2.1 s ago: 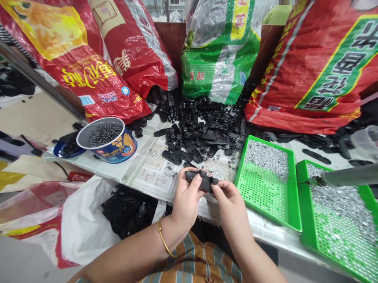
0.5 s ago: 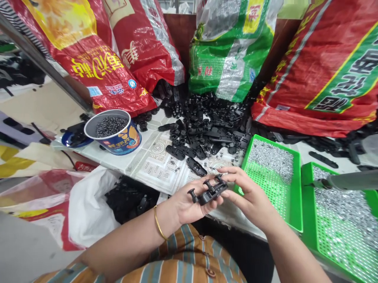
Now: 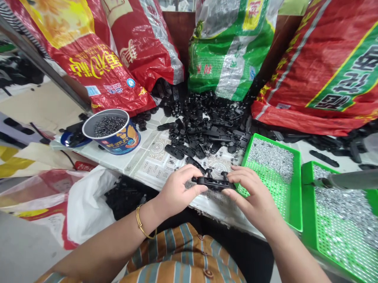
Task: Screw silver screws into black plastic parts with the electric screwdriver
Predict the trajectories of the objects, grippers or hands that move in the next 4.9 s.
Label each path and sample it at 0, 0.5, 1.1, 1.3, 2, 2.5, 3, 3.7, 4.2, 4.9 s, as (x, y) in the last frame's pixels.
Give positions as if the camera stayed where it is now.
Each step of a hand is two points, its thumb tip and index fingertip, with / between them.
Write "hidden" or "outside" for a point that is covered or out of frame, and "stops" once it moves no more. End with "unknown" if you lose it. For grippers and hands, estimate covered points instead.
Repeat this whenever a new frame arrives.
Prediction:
black plastic chassis with wheels: (213, 183) (216, 189) (220, 194) (226, 201) (225, 197) (222, 193) stops
grey electric screwdriver: (356, 180) (356, 180) (356, 180) (356, 180) outside outside outside outside (346, 197) (332, 206)
left hand: (205, 186)/(205, 184) (209, 193)/(205, 193) (210, 198)/(210, 182) (219, 207)/(225, 203) (228, 196)/(226, 198) (226, 192)/(224, 191) stops
right hand: (224, 191)/(227, 183) (229, 195)/(229, 190) (233, 199)/(235, 198) (239, 205)/(240, 202) (363, 170)/outside outside/(364, 197) outside/(346, 194) outside/(339, 185) (346, 198)/(290, 175) (298, 207)/(265, 191)

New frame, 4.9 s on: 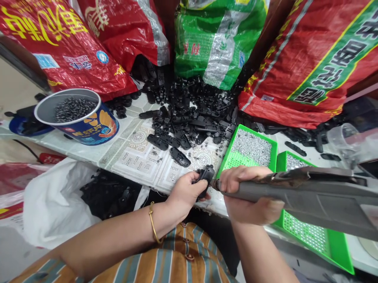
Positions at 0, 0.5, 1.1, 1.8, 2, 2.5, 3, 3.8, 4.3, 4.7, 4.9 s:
black plastic chassis with wheels: (204, 180) (206, 185) (203, 194) (204, 193) (203, 192) (202, 193) (204, 181) (216, 167) (209, 169) (212, 176) (212, 178)
grey electric screwdriver: (307, 197) (369, 208) (335, 182) (316, 181) (302, 177) (289, 190) (309, 162) (369, 185) (325, 178) (354, 192) (347, 203)
left hand: (210, 182)/(206, 183) (211, 180)/(207, 174) (210, 184)/(207, 181) (209, 185)/(205, 179) (208, 185)/(205, 179) (209, 185)/(206, 179) (211, 174)/(208, 164) (207, 177)/(205, 179) (202, 177)/(200, 179) (205, 181)/(203, 185) (208, 184)/(206, 186)
right hand: (272, 195)/(243, 180) (358, 203)/(304, 170) (304, 180)/(279, 163) (321, 182)/(272, 159) (307, 179)/(263, 157) (274, 195)/(244, 178) (252, 166)/(253, 160) (336, 176)/(302, 160) (298, 174)/(278, 164) (361, 192)/(305, 167) unknown

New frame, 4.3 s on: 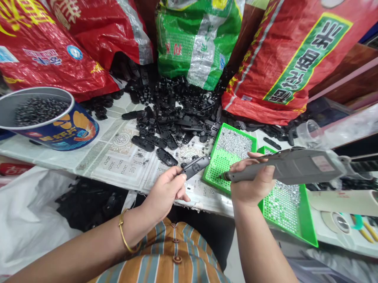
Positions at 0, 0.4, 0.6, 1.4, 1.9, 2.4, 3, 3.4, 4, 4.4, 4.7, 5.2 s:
black plastic chassis with wheels: (194, 167) (198, 174) (198, 176) (197, 179) (231, 204) (232, 167) (209, 166) (207, 166) (206, 170) (208, 173) (209, 175) (205, 177)
grey electric screwdriver: (288, 167) (307, 177) (299, 185) (279, 180) (339, 177) (325, 177) (316, 176) (311, 175) (311, 162) (311, 162) (325, 180) (299, 177)
left hand: (188, 175)/(186, 178) (191, 180)/(190, 183) (194, 182)/(192, 184) (194, 185)/(192, 187) (217, 205)/(223, 201) (225, 171)/(225, 171) (201, 171)/(197, 175) (199, 173)/(195, 176) (198, 175)/(194, 179) (200, 178)/(198, 182) (202, 180)/(201, 182) (203, 183)/(201, 184)
right hand: (270, 166)/(255, 158) (315, 177)/(275, 159) (371, 193)/(285, 164) (314, 188)/(252, 159) outside/(313, 152) unknown

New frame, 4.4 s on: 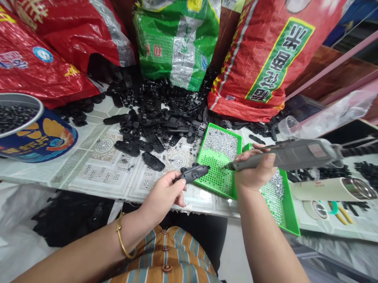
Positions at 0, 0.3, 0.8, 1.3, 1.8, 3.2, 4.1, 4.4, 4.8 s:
black plastic chassis with wheels: (193, 174) (194, 175) (191, 178) (190, 180) (199, 181) (123, 177) (114, 174) (122, 178) (135, 178)
grey electric screwdriver: (285, 156) (289, 175) (258, 177) (253, 190) (331, 213) hidden hidden (207, 162) (207, 162)
black plastic round socket piece: hidden hidden hidden hidden hidden hidden (123, 168) (130, 172) (143, 173)
left hand: (185, 180)/(183, 183) (187, 181)/(186, 184) (188, 184)/(187, 185) (191, 184)/(190, 186) (193, 185)/(191, 188) (121, 180)/(132, 177) (111, 168)/(118, 154) (121, 172)/(128, 159) (133, 171)/(138, 161)
right hand: (271, 153)/(256, 147) (333, 176)/(273, 153) (286, 172)/(239, 154) (272, 197)/(228, 181) outside/(306, 173) (146, 147)/(147, 146) (126, 174)/(125, 162) (133, 181)/(132, 165) (139, 176)/(152, 176)

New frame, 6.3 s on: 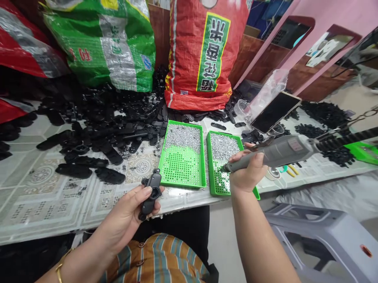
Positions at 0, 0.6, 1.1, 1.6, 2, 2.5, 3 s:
left hand: (153, 187)/(160, 189) (153, 188)/(158, 188) (150, 185)/(152, 190) (148, 187)/(152, 189) (150, 188)/(154, 188) (151, 188)/(155, 188) (151, 189)/(154, 193)
right hand: (260, 154)/(248, 147) (261, 154)/(248, 149) (237, 156)/(198, 151) (194, 168)/(166, 161) (197, 169)/(173, 160) (193, 183)/(169, 168) (180, 198)/(159, 188)

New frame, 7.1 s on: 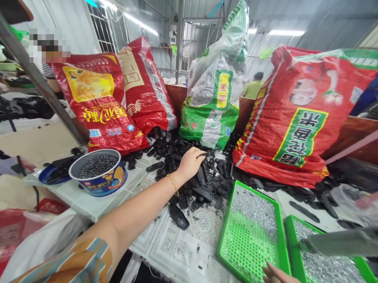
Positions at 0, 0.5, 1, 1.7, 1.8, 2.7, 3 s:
small black plastic piece: hidden hidden hidden (198, 193) (197, 198) (192, 209) (197, 221)

